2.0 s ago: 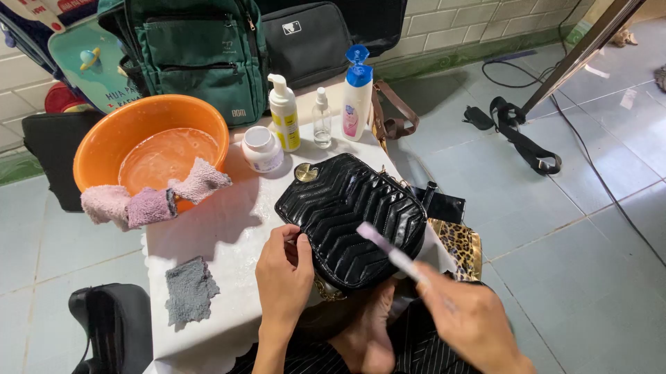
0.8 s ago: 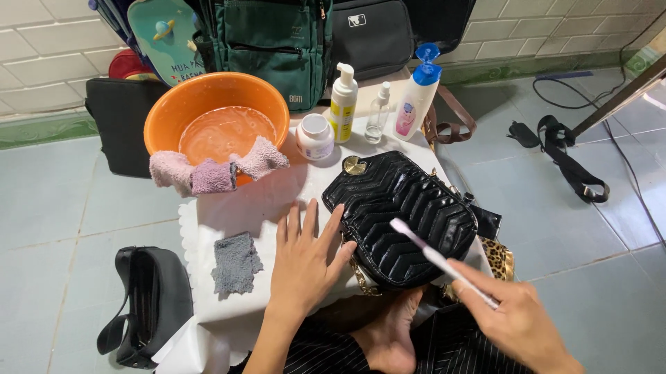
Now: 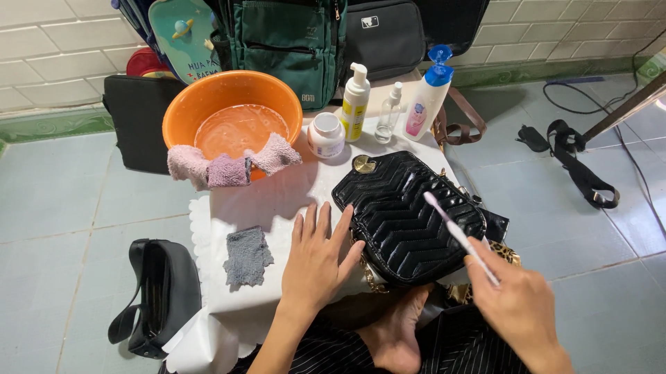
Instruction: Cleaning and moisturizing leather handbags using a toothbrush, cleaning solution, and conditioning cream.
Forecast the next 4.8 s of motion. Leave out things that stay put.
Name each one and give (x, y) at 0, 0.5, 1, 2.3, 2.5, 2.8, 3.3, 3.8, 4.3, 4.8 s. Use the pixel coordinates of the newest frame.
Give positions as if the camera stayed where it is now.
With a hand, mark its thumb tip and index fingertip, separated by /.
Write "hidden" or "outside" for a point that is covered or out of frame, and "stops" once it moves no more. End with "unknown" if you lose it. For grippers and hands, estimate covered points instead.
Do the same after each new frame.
white and purple toothbrush: (458, 235) (451, 230) (442, 209) (410, 203) (418, 189) (393, 207) (414, 218) (429, 218) (423, 223) (413, 244)
right hand: (472, 258)/(475, 237) (458, 251)/(459, 229) (451, 230)/(449, 212) (420, 222)/(411, 206) (423, 200)/(422, 196) (406, 228)/(396, 212) (427, 240)/(417, 217) (439, 236)/(430, 217) (435, 242)/(427, 220) (435, 267)/(421, 244)

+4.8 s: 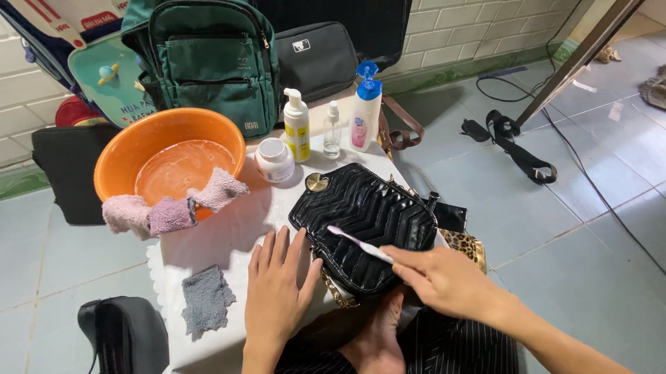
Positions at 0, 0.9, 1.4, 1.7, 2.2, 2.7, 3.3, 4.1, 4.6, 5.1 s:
white and purple toothbrush: (375, 251) (397, 245) (384, 243) (384, 223) (362, 258) (340, 257) (348, 215) (397, 249) (418, 263) (421, 295)
right hand: (398, 270)/(382, 250) (415, 265)/(403, 241) (408, 263)/(390, 241) (400, 239)/(389, 221) (384, 281)/(369, 260) (362, 282)/(347, 257) (364, 232)/(352, 215) (419, 275)/(406, 248) (441, 288)/(423, 259) (457, 321)/(433, 291)

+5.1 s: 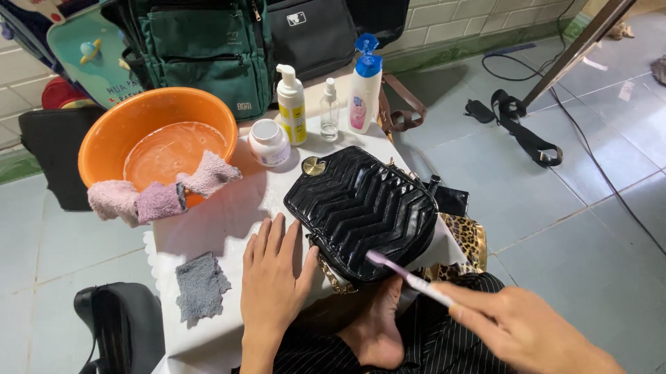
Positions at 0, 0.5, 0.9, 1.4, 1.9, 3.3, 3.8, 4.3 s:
white and purple toothbrush: (423, 286) (426, 295) (455, 243) (462, 238) (440, 236) (377, 216) (365, 196) (370, 183)
right hand: (459, 314)/(435, 282) (458, 320)/(439, 296) (473, 272)/(464, 241) (484, 270)/(475, 238) (454, 259)/(446, 225) (395, 244)/(380, 217) (381, 218)/(367, 196) (382, 201)/(376, 184)

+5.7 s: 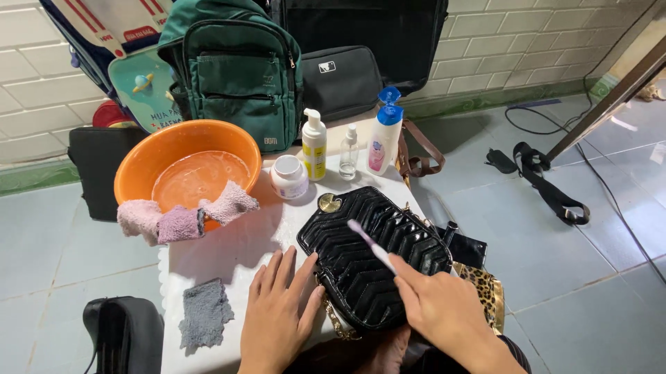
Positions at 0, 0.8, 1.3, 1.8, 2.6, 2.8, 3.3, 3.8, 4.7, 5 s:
white and purple toothbrush: (382, 256) (394, 263) (385, 283) (392, 293) (393, 307) (426, 279) (411, 263) (377, 247) (375, 296) (403, 293)
right hand: (400, 282)/(388, 252) (409, 286)/(403, 261) (404, 309)/(396, 280) (409, 320)/(399, 295) (414, 331)/(406, 305) (440, 298)/(434, 279) (422, 279)/(419, 265) (387, 262)/(385, 249) (395, 319)/(387, 294) (418, 314)/(414, 290)

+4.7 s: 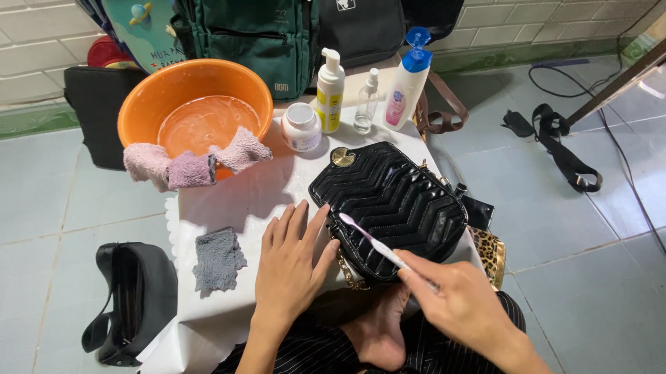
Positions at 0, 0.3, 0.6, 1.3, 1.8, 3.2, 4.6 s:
white and purple toothbrush: (387, 252) (414, 251) (399, 246) (411, 255) (408, 232) (426, 270) (403, 288)
right hand: (406, 275)/(399, 252) (428, 272)/(425, 248) (412, 267)/(408, 243) (421, 280)/(421, 251) (417, 256)/(412, 230) (439, 297)/(431, 261) (420, 319)/(411, 280)

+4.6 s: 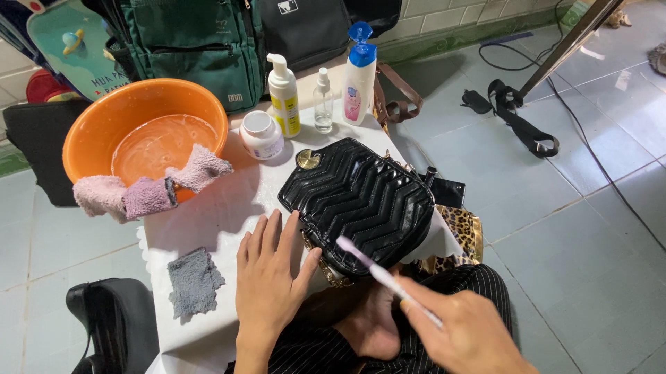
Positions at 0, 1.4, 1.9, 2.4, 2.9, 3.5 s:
white and purple toothbrush: (386, 278) (392, 268) (392, 272) (395, 255) (401, 241) (421, 283)
right hand: (406, 306)/(393, 269) (415, 292)/(399, 258) (416, 302)/(402, 265) (408, 277)/(401, 246) (417, 265)/(406, 238) (446, 304)/(438, 265)

